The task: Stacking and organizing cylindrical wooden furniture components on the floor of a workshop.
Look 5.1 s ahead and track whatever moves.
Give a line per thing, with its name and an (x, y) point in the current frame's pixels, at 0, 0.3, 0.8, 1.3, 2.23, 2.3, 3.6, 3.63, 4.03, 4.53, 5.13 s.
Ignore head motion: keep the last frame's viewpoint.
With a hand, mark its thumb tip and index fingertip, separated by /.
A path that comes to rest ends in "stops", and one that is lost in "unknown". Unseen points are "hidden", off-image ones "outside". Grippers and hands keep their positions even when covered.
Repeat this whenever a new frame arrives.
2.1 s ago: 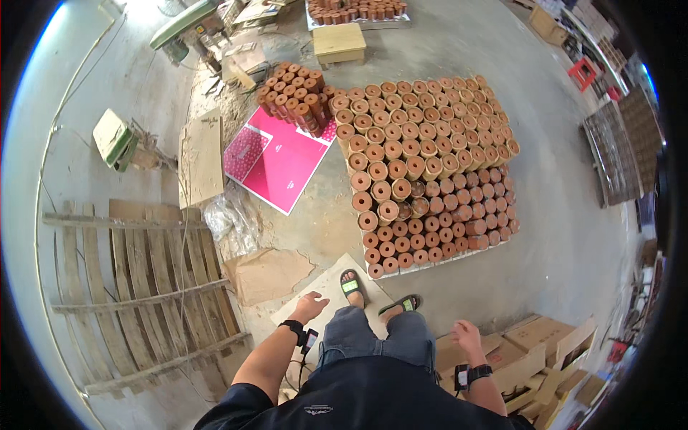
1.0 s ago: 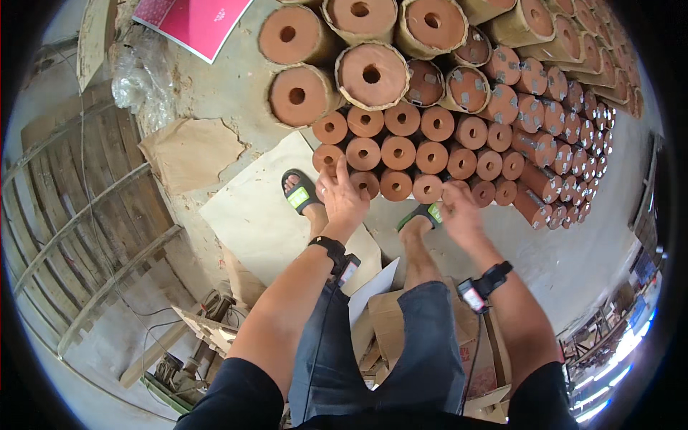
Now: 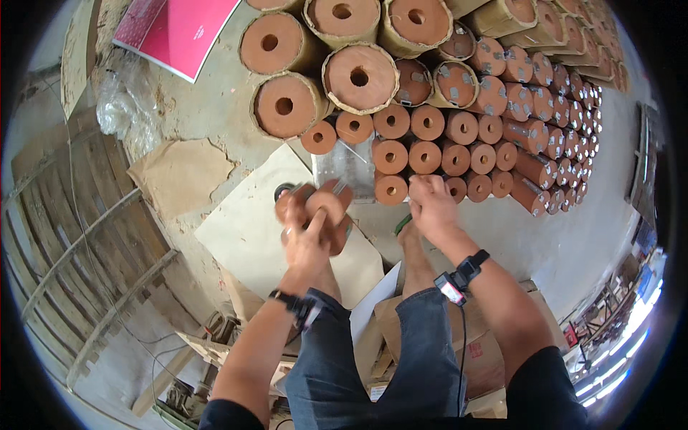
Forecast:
bunch of brown wooden cylinders: (317, 213) (248, 254) (225, 278) (217, 306) (119, 277) (105, 265) hidden hidden hidden hidden hidden
bunch of brown wooden cylinders: (407, 172) (404, 172) (405, 170) (399, 169) (462, 313) (446, 292) hidden hidden outside outside hidden
left hand: (321, 239)/(322, 212) (248, 279)/(241, 252) (219, 302)/(208, 275) (214, 327)/(200, 301) (130, 286)/(118, 266) (117, 273)/(106, 253) unknown
right hand: (414, 205)/(415, 176) (401, 201)/(409, 162) (400, 189)/(401, 158) (395, 186)/(389, 160) (442, 300)/(493, 261) (425, 280)/(496, 227) unknown

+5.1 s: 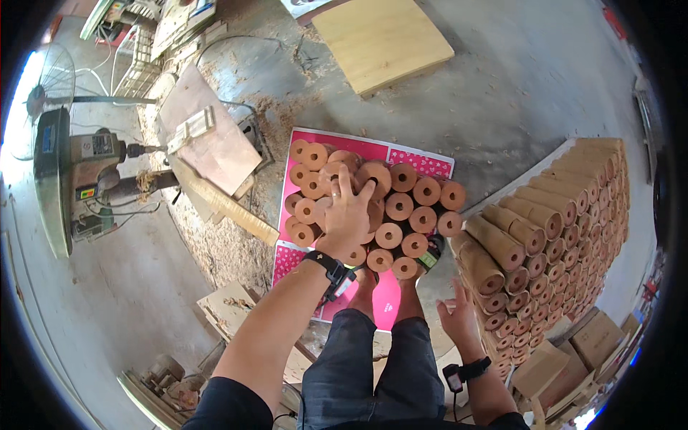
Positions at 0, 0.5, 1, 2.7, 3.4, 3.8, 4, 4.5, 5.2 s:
bunch of brown wooden cylinders: (353, 191) (352, 187) (361, 181) (452, 270) (452, 270) (452, 270) (452, 270) hidden hidden
left hand: (359, 215)/(370, 185) (347, 210)/(360, 183) (362, 208)/(361, 173) (347, 212)/(346, 200) (441, 358)/(451, 340) (466, 402)/(471, 388) (481, 397)/(485, 384) (506, 375)/(505, 365) (534, 363)/(528, 358)
right hand: (439, 304)/(451, 280) (429, 321)/(442, 301) (431, 324)/(442, 307) (439, 358)/(444, 350) (416, 406)/(413, 402) (450, 416)/(448, 414) (463, 413)/(462, 411) (527, 379)/(528, 373) (561, 310)/(571, 304)

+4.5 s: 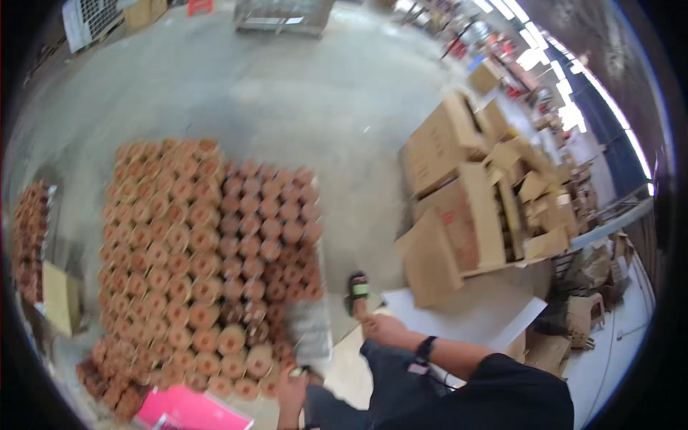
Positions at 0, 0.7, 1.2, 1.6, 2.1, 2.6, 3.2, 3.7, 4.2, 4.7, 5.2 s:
brown wooden cylinder: hidden (318, 232) (322, 337) (307, 353) (301, 355) stops
brown wooden cylinder: hidden (280, 263) (280, 263) (280, 261) (340, 322) hidden hidden (303, 341) stops
brown wooden cylinder: hidden (251, 262) (251, 262) (251, 262) (239, 262) (288, 272) (310, 318) (296, 326) stops
brown wooden cylinder: hidden (278, 237) (278, 237) (278, 237) (278, 237) (278, 237) (267, 248) (343, 305) (342, 340) (341, 346) (336, 352)
brown wooden cylinder: hidden (267, 263) (267, 263) (267, 263) (267, 263) (267, 263) (267, 263) (267, 263) (274, 269) (331, 328) (314, 329)
left hand: (311, 372)/(301, 366) (361, 309)/(354, 312) (330, 333)/(318, 344) (323, 344)/(304, 357) (327, 327)/(307, 333) (320, 317)/(293, 324) (317, 315)/(293, 326) (332, 315)/(315, 320) (335, 330)/(326, 350) (326, 344)/(326, 356) (336, 345)/(333, 359)
right hand: (369, 331)/(369, 322) (322, 244)/(321, 226) (294, 296)/(275, 286) (275, 292)/(256, 285) (262, 284)/(239, 284) (274, 288)/(267, 278) (270, 270)/(247, 266) (307, 295)/(290, 285) (287, 257)/(271, 240) (330, 314)/(331, 319) (288, 282)/(276, 268)

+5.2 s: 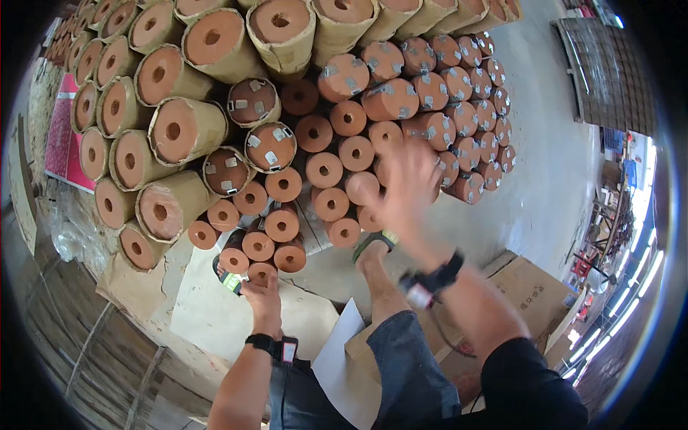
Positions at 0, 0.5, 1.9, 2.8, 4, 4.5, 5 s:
brown wooden cylinder: (390, 100) (345, 263) (243, 284) (245, 277) hidden hidden hidden
brown wooden cylinder: (344, 77) (344, 77) (360, 200) (330, 253) stops
brown wooden cylinder: (382, 61) (382, 61) (382, 61) (382, 61) (368, 317) (355, 296) (337, 240)
bunch of brown wooden cylinders: hidden hidden hidden hidden hidden (262, 256) (236, 282)
left hand: (273, 275)/(249, 275) (305, 264)/(329, 245) (253, 288)/(235, 279) (263, 282)/(239, 269) (274, 274)/(248, 252) (278, 272)/(270, 240) (251, 308)/(239, 281)
right hand: (361, 183)/(381, 153) (369, 251)/(372, 207) (378, 212)/(379, 160) (356, 245)/(355, 241) (387, 294)/(365, 295) (370, 284)/(354, 283) (334, 249)/(351, 226)

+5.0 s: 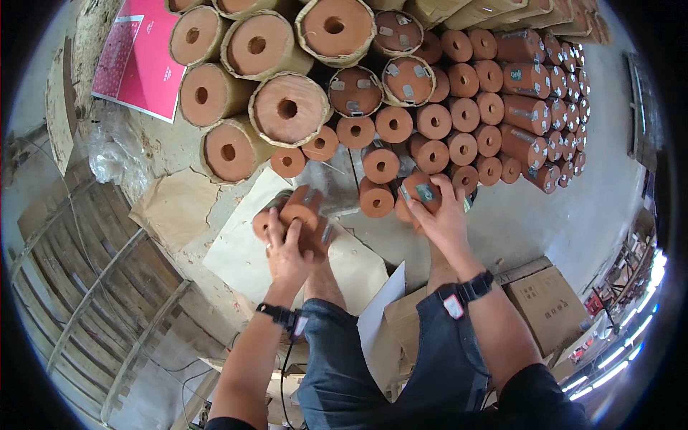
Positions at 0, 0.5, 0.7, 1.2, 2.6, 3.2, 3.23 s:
brown wooden cylinder: (421, 193) (407, 181) (418, 171) (403, 175) hidden hidden hidden
bunch of brown wooden cylinders: (295, 223) (268, 246) (288, 233) (317, 227) (274, 234) (215, 309) (216, 312)
left hand: (305, 253)/(298, 222) (278, 273)/(268, 242) (300, 260)/(296, 227) (332, 248)/(329, 213) (280, 261)/(276, 227) (211, 326)/(201, 301) (212, 330)/(202, 305)
right hand: (414, 203)/(432, 184) (403, 179)/(418, 163) (410, 178)/(427, 160) (394, 178)/(411, 161) (386, 208)/(394, 169) (384, 201)/(378, 171) (383, 201)/(376, 170)

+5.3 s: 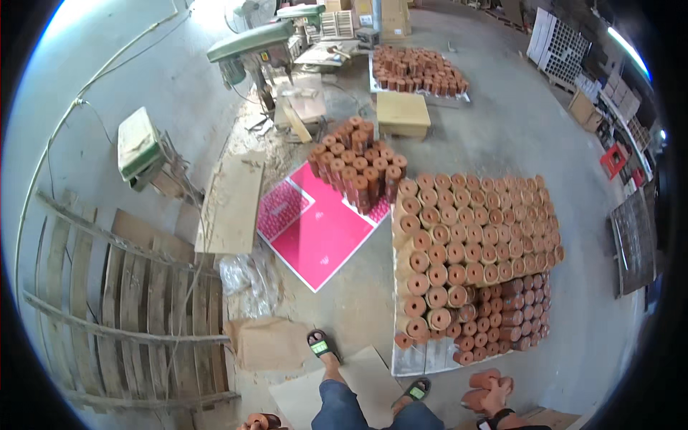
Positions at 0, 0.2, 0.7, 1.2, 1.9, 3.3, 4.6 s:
bunch of brown wooden cylinders: (261, 422) (244, 389) (265, 224) (323, 164) (333, 170) (342, 155) (342, 155)
bunch of brown wooden cylinders: (487, 391) (488, 385) (430, 295) (407, 192) (365, 185) (368, 174) (368, 174)
left hand: outside/(261, 421) (252, 396)/(243, 379) (279, 233)/(275, 212) (333, 166)/(335, 154) (332, 172)/(344, 165) (404, 189)/(432, 203) (510, 357)/(504, 348)
right hand: (472, 391)/(482, 371) (471, 375)/(486, 356) (426, 304)/(445, 284) (398, 194)/(408, 177) (356, 184)/(367, 173) (520, 108)/(531, 102) outside

